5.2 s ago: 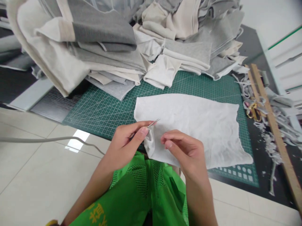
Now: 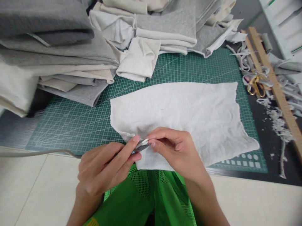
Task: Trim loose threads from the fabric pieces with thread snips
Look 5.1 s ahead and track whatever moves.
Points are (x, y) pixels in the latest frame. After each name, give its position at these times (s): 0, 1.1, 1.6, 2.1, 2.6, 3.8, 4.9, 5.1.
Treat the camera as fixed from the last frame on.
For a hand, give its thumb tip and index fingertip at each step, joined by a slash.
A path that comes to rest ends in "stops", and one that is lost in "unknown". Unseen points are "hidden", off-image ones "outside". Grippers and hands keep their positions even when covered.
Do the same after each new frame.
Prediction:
thread snips with dark blue handle: (138, 147) (141, 150) (140, 151) (141, 149) (140, 150) (130, 150) (134, 149) (113, 150)
light gray fabric piece: (182, 121) (191, 124) (192, 125) (194, 124) (194, 124) (194, 125) (178, 131) (182, 132)
left hand: (132, 149)/(137, 138) (133, 150)/(137, 143) (133, 150)/(137, 144) (135, 151)/(138, 142) (135, 154)/(141, 143) (134, 149)/(140, 139) (136, 150)/(137, 137) (120, 149)/(121, 137)
right hand: (147, 141)/(143, 145) (150, 147)/(147, 149) (150, 148)/(149, 149) (151, 147)/(150, 150) (151, 147)/(149, 149) (150, 145)/(148, 146) (228, 132)/(227, 134) (301, 115)/outside

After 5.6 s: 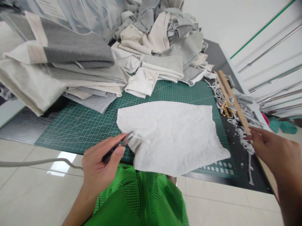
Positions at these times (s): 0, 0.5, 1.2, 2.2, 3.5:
thread snips with dark blue handle: (118, 146) (122, 147) (132, 152) (140, 152) (141, 152)
light gray fabric piece: (171, 136) (171, 136) (171, 131) (174, 131) (176, 132)
left hand: (122, 146)/(126, 135) (127, 148)/(131, 137) (134, 155)/(135, 143) (136, 156)/(141, 143) (138, 157)/(142, 145)
right hand: (252, 135)/(245, 128) (219, 138)/(227, 124) (146, 148)/(142, 147) (148, 148)/(146, 148) (150, 150)/(147, 151)

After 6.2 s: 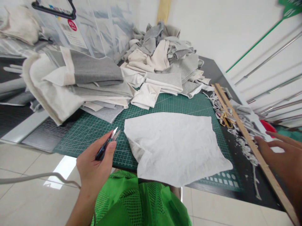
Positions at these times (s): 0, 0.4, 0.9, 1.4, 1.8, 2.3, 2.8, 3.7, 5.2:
thread snips with dark blue handle: (108, 143) (110, 142) (110, 143) (112, 144) (112, 143) (116, 165) (137, 177) (144, 198) (153, 167)
left hand: (113, 142)/(111, 133) (115, 142)/(114, 133) (116, 142)/(115, 133) (118, 142)/(116, 133) (118, 143)/(117, 134) (123, 168)/(127, 150) (153, 184)/(150, 175) (146, 180)/(154, 175) (146, 167)/(154, 156)
right hand: (253, 141)/(259, 142) (241, 141)/(239, 131) (148, 158)/(149, 148) (151, 156)/(147, 157) (146, 159)/(143, 162) (157, 168)/(156, 170) (161, 171)/(159, 175) (153, 184)/(158, 167) (161, 170)/(158, 175)

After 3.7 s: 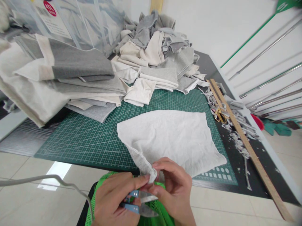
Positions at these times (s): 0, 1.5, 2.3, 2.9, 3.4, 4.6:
thread snips with dark blue handle: (138, 203) (148, 168) (146, 168) stops
left hand: (141, 182)/(148, 178) (140, 169)/(149, 157) (138, 169)/(149, 159) (139, 172)/(146, 159) (137, 171)/(146, 161) (138, 170)/(145, 163)
right hand: (148, 188)/(153, 169) (156, 171)/(153, 176) (156, 169)/(152, 180) (155, 169)/(151, 183) (154, 172)/(152, 184) (157, 169)/(157, 186)

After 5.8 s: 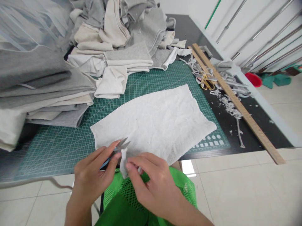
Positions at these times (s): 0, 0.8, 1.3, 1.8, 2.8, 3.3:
thread snips with dark blue handle: (115, 151) (107, 153) (98, 153) (89, 152) stops
light gray fabric piece: (152, 128) (146, 131) stops
left hand: (117, 154)/(119, 142) (109, 154)/(109, 144) unknown
right hand: (134, 166)/(129, 166) (187, 127)/(185, 128) (244, 91)/(242, 90) (236, 91)/(236, 91) (212, 113)/(208, 98) (107, 170)/(113, 149)

